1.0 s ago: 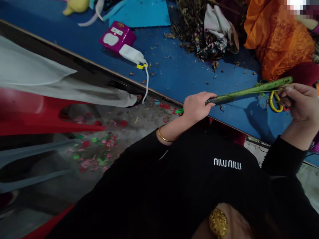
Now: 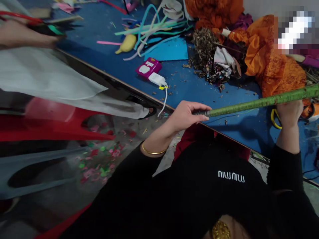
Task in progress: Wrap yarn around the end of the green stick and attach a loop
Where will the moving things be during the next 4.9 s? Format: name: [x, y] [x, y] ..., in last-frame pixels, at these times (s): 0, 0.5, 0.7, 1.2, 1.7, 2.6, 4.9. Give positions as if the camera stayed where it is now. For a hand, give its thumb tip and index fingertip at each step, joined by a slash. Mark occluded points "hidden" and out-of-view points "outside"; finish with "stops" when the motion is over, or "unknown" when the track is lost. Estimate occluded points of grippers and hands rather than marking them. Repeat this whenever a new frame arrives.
green stick with red head: [262, 103] [274, 96] [271, 95] [269, 97] [265, 106] [263, 109] [246, 109]
green yarn: [268, 107] [274, 108] [271, 106] [263, 110] [260, 109] [262, 105] hidden
left hand: [209, 119]/[211, 111] [224, 116]/[227, 109] [223, 114]/[224, 107] [223, 114]/[225, 106] [223, 117]/[225, 112] [221, 117]/[224, 111] [194, 116]/[197, 111]

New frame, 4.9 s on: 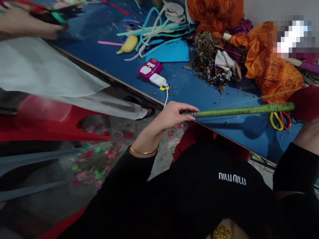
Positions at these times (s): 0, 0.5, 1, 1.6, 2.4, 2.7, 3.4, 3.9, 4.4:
green stick with red head: [247, 111] [243, 107] [264, 107] [278, 92] [263, 105] [260, 107] [260, 109] stops
green yarn: hidden hidden hidden [277, 101] [253, 111] [252, 112] [271, 101] stops
left hand: [195, 117]/[198, 112] [194, 116]/[198, 110] [206, 117]/[209, 111] [224, 112]/[227, 105] [224, 116]/[226, 111] [224, 116]/[225, 112] [223, 117]/[223, 114] [221, 119]/[223, 114] [220, 118]/[225, 113]

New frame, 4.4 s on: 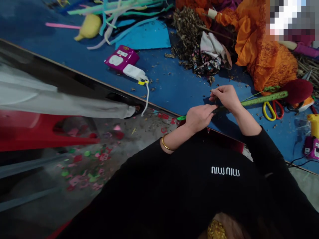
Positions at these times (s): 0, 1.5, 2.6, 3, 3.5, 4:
green stick with red head: [253, 102] [263, 83] [250, 92] [248, 97] stops
green yarn: [267, 90] [258, 101] [237, 100] [234, 107] [223, 102] [261, 92]
left hand: [212, 112]/[216, 106] [203, 109]/[205, 100] [213, 109]/[214, 103] [213, 110]/[213, 105] [212, 111]/[213, 106] [210, 112]/[214, 105]
right hand: [210, 90]/[211, 96] [291, 70]/[292, 77] [222, 109]/[219, 120] [223, 112]/[219, 122] [213, 77]/[213, 90] [207, 85]/[209, 94]

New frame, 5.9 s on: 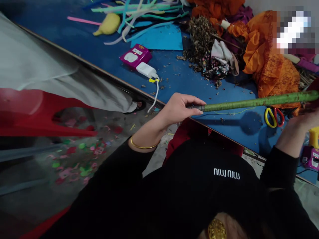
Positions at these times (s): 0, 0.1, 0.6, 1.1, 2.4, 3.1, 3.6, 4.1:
green stick with red head: [259, 102] [263, 100] [266, 85] [254, 99] [254, 105] [243, 101] [235, 101] [265, 95]
green yarn: [234, 114] [243, 112] [264, 104] [259, 106] hidden [257, 106] [261, 88] hidden
left hand: [203, 112]/[206, 106] [209, 112]/[212, 105] [219, 106]/[220, 101] [218, 113]/[220, 107] [216, 115]/[219, 105] [206, 110]/[210, 104] [190, 109]/[195, 103] [202, 112]/[204, 104]
right hand: [318, 102]/[311, 103] [291, 107]/[288, 110] [230, 117]/[223, 122] [233, 105]/[227, 116] [216, 91]/[215, 100] [262, 100]/[264, 104] outside [283, 90]/[285, 92]

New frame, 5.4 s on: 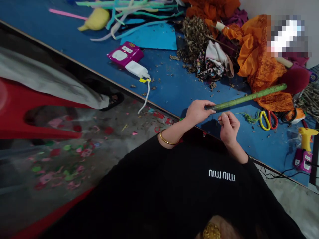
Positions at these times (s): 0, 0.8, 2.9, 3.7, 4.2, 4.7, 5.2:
green stick with red head: [250, 98] hidden [255, 93] [249, 92] [249, 95] [248, 104] [245, 107]
green yarn: [249, 118] [250, 118] hidden [242, 102] [237, 103] [244, 99] [241, 100]
right hand: [223, 114]/[218, 122] [209, 81]/[209, 91] unknown

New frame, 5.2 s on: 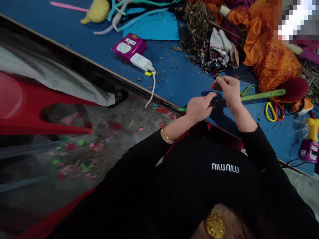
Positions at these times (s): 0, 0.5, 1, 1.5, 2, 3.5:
green stick with red head: [250, 98] [245, 98] [240, 93] [236, 111] [268, 90] [258, 95]
green yarn: [247, 90] [235, 97] [277, 84] [262, 85] [251, 86] [244, 85]
left hand: [211, 105]/[215, 96] [211, 106]/[216, 100] [197, 103]/[200, 95] [184, 109]/[188, 103] [209, 104]/[212, 97] [218, 108]/[219, 103]
right hand: [214, 72]/[215, 84] [231, 84]/[233, 94] [308, 75]/[306, 77] [287, 81]/[288, 74] [247, 93]/[248, 95] [227, 85]/[222, 99]

